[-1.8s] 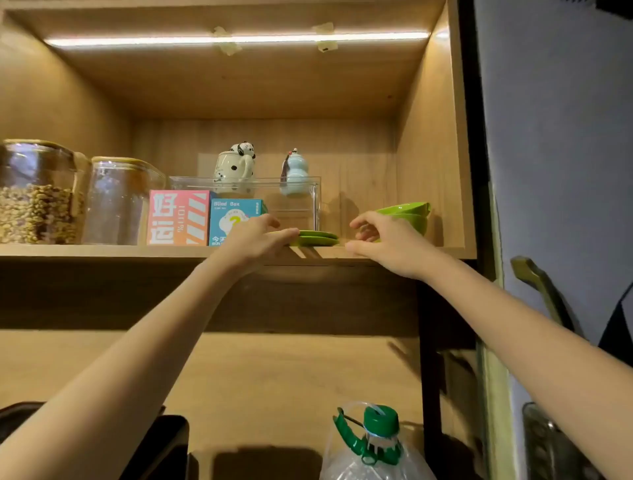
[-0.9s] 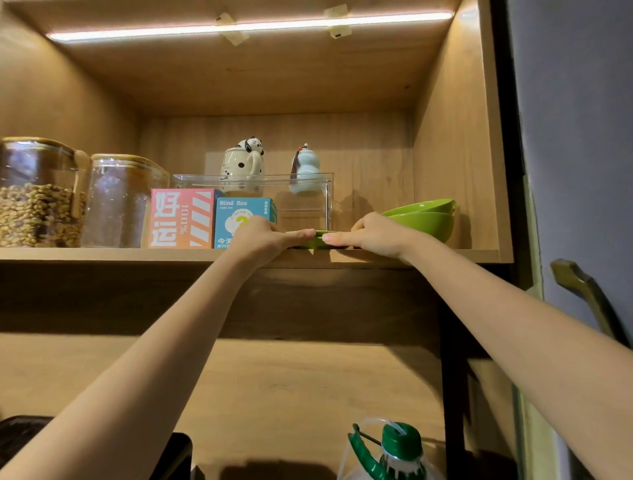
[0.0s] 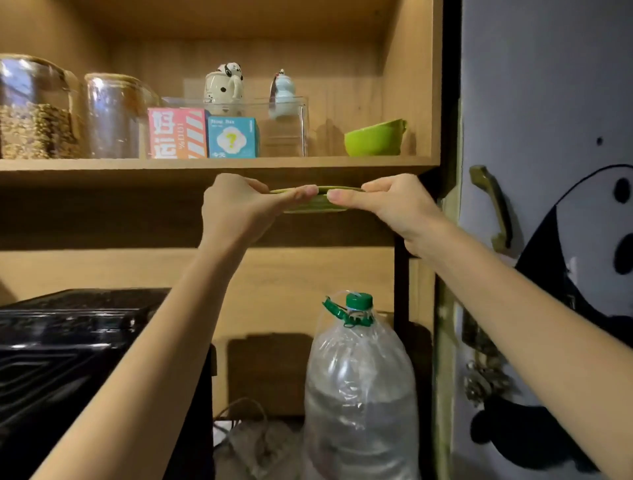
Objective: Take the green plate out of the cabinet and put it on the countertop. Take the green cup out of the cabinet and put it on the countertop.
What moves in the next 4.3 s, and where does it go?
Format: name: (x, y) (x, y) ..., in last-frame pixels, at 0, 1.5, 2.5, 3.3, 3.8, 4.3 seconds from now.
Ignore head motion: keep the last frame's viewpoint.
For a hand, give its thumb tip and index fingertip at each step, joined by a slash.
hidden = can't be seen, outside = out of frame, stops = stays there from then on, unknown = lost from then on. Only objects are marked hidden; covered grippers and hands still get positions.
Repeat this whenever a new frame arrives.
green saucer: (316, 191) outside outside stops
green saucer: (316, 205) outside outside stops
left hand: (319, 179)/(283, 207) outside outside (393, 312)/(355, 254) (385, 175)/(358, 141) (375, 132)/(344, 122)
right hand: (328, 192)/(354, 194) outside outside (392, 319)/(404, 265) (404, 182)/(418, 147) (381, 137)/(400, 114)

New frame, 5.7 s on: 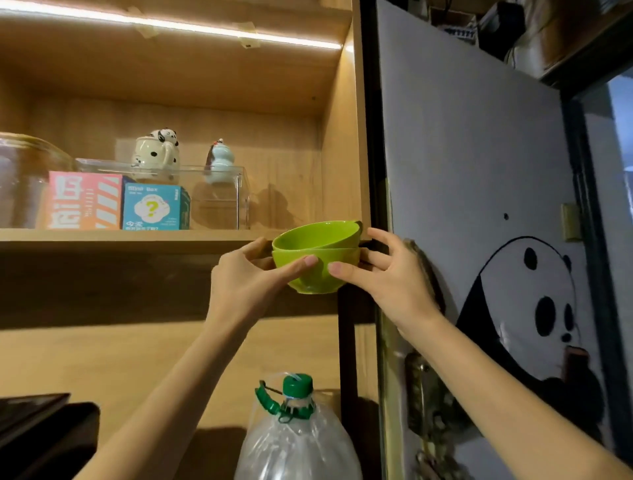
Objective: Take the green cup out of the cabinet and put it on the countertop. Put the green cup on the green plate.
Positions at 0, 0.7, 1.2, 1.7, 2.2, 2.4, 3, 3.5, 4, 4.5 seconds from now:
green cup: (316, 238) outside outside outside outside outside stops
green cup: (316, 271) outside outside outside outside outside stops
left hand: (316, 262)/(267, 231) outside outside outside outside outside outside outside unknown
right hand: (329, 270)/(362, 223) outside outside outside outside outside outside outside outside outside

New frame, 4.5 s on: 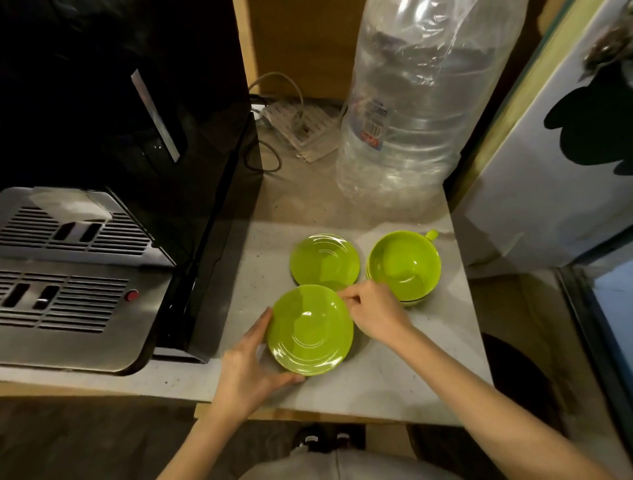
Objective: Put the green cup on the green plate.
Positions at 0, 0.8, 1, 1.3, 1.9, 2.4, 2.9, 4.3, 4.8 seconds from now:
green saucer: (311, 330) (320, 341) stops
green cup: (405, 265) (405, 265) (405, 265) (405, 265) (404, 267) (405, 262) (336, 235) (327, 252) (327, 252)
green cup: (405, 292) (405, 292) (405, 292) (405, 292) (405, 292) (405, 292) (405, 292) (405, 292) (410, 275)
left hand: (305, 387)/(272, 309) (321, 386)/(287, 308) (342, 356)/(309, 277) (402, 315)/(356, 239) (428, 306)/(374, 242) (426, 297)/(372, 236) (360, 265)/(303, 201) (408, 310)/(370, 264) (417, 312)/(384, 262)
right hand: (350, 296)/(334, 295) (362, 317)/(355, 309) (379, 300)/(372, 284) (455, 260)/(450, 243) (440, 270)/(427, 251) (440, 262)/(429, 243) (376, 228)/(361, 220) (427, 267)/(426, 251) (437, 274)/(426, 260)

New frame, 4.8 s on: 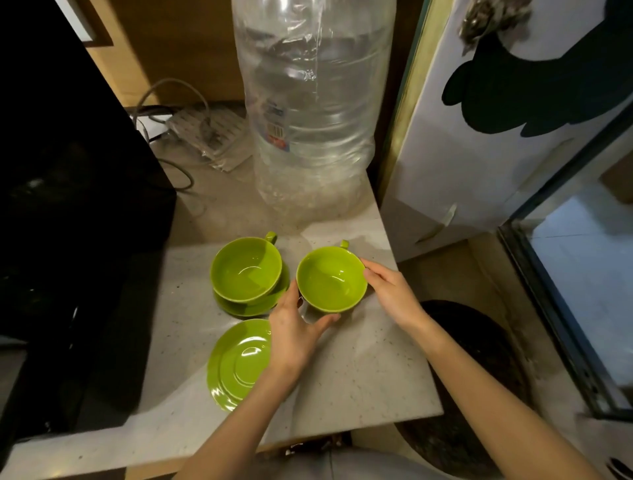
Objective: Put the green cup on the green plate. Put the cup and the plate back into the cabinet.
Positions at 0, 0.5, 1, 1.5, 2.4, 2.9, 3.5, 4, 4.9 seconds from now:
green saucer: (244, 363) (244, 363) (244, 363) (244, 363) (253, 387) (253, 387) (279, 327) (312, 36) hidden
green cup: (331, 279) (301, 311) (254, 355) (248, 358) (251, 354) (250, 355) (277, 283) outside hidden
left hand: (344, 315)/(306, 269) (303, 366)/(264, 300) (250, 417)/(217, 344) (245, 417)/(214, 347) (203, 381)/(205, 374) (217, 387)/(217, 384) (233, 317)/(231, 316) (221, 25)/(229, 30) unknown
right hand: (362, 270)/(353, 256) (342, 302)/(334, 284) (296, 350)/(290, 326) (289, 351)/(285, 325) (295, 342)/(291, 339) (290, 353)/(291, 351) (325, 292)/(329, 290) (390, 25)/(396, 27) unknown

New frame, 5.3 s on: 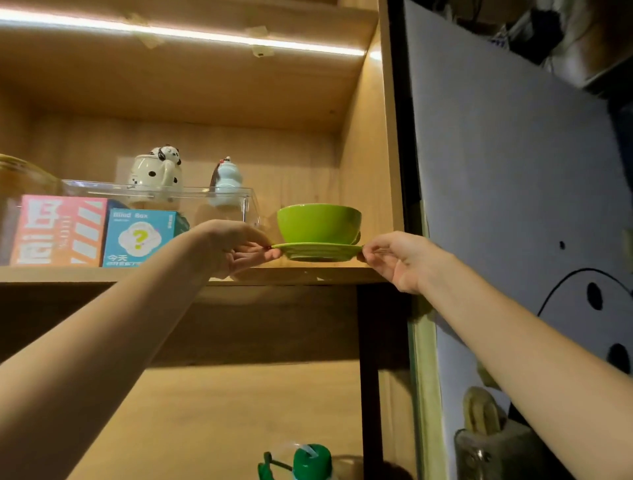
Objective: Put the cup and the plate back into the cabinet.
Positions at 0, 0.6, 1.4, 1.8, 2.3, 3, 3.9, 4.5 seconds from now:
green saucer: (318, 250) (323, 260) (332, 262) (330, 263) (334, 268) stops
green cup: (318, 224) (321, 236) (327, 241) stops
right hand: (362, 252)/(366, 248) (367, 255)/(364, 258) (368, 271)/(365, 243) (363, 283)/(369, 244) (339, 434)/(329, 403) unknown

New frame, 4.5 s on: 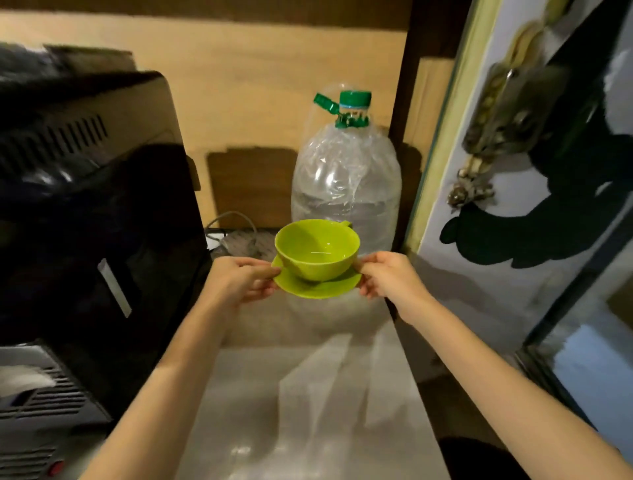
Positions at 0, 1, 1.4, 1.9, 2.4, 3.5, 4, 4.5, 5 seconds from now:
green saucer: (316, 281) outside outside outside outside outside outside stops
green cup: (316, 249) outside outside outside outside outside outside stops
left hand: (280, 269)/(277, 270) outside outside outside outside outside outside outside outside
right hand: (354, 267)/(357, 268) outside outside outside outside outside outside outside outside

